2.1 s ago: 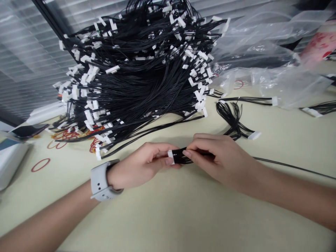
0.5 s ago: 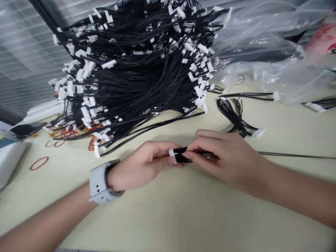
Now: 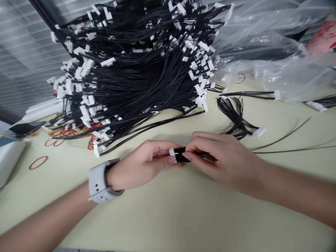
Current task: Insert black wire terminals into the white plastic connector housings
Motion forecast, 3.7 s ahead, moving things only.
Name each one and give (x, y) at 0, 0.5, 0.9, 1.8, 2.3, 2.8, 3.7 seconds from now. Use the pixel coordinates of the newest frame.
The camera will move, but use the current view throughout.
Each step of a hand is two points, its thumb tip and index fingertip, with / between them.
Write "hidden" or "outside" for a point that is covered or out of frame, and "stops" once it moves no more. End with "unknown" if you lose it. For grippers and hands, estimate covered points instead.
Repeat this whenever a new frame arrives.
black wire harness with white connectors: (251, 94) (251, 94) (251, 94) (251, 94) (251, 94) (251, 94) (233, 122)
left hand: (180, 160)/(190, 160) (180, 160)/(191, 162) (178, 158)/(188, 160) (179, 158)/(188, 161) (179, 159)/(189, 162) (180, 160)/(187, 168) unknown
right hand: (189, 152)/(192, 160) (190, 151)/(192, 157) (190, 150)/(192, 156) (189, 151)/(190, 158) (187, 152)/(189, 159) (184, 153)/(185, 161) (219, 78)/(219, 83)

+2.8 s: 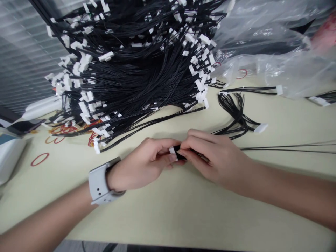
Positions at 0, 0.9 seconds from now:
black wire harness with white connectors: (252, 90) (238, 116)
right hand: (184, 149)/(185, 156) (220, 71)/(220, 77)

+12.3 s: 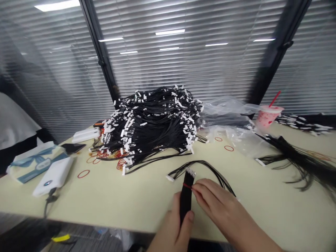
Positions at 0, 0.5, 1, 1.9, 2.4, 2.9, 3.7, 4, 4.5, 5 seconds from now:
black wire harness with white connectors: (202, 162) (202, 162) (202, 162) (202, 162) (202, 162) (196, 151) (199, 150) (199, 151) (194, 157) (193, 152)
bundle of black wires with metal terminals: (185, 204) (195, 214) (194, 196) (193, 170) (214, 173) (234, 176) (231, 174) (230, 173) (226, 174) (226, 172)
red rubber band: (188, 186) (203, 190) (212, 171) (223, 146) stops
left hand: (192, 206)/(190, 189) (192, 227)/(188, 207) unknown
right hand: (205, 192)/(192, 190) (212, 188)/(211, 193) (255, 135)/(248, 139) (217, 180)/(210, 175) unknown

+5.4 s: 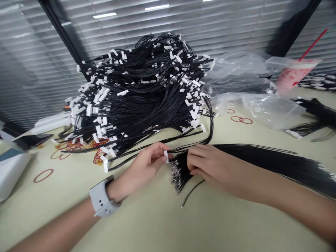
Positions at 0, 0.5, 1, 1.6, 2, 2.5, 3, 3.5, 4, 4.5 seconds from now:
left hand: (169, 155)/(172, 152) (171, 156)/(173, 152) (170, 155)/(172, 151) (172, 156)/(174, 152) (173, 157)/(174, 153) (174, 157)/(174, 152) (174, 157)/(175, 153) (174, 157)/(174, 152) (173, 158)/(174, 153) (174, 163)/(176, 160)
right hand: (194, 168)/(197, 176) (189, 155)/(191, 162) (189, 152)/(190, 157) (191, 154)/(190, 161) (191, 155)/(190, 162) (193, 155)/(192, 162) (193, 156)/(193, 163) (192, 159)/(193, 167) (192, 163)/(192, 169) (189, 161)/(189, 169)

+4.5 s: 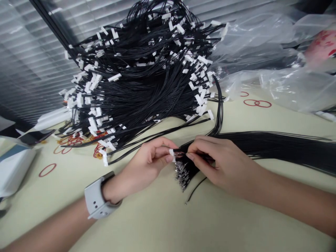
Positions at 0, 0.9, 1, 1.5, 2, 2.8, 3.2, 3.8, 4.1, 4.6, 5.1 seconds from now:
left hand: (176, 155)/(178, 152) (178, 157)/(180, 147) (179, 157)/(182, 148) (181, 161)/(185, 151) (180, 156)/(183, 148) (181, 159)/(185, 149) (181, 161)/(185, 151) (183, 159)/(186, 151) (181, 160)/(184, 150) (182, 162)/(185, 153) (183, 162)/(185, 154)

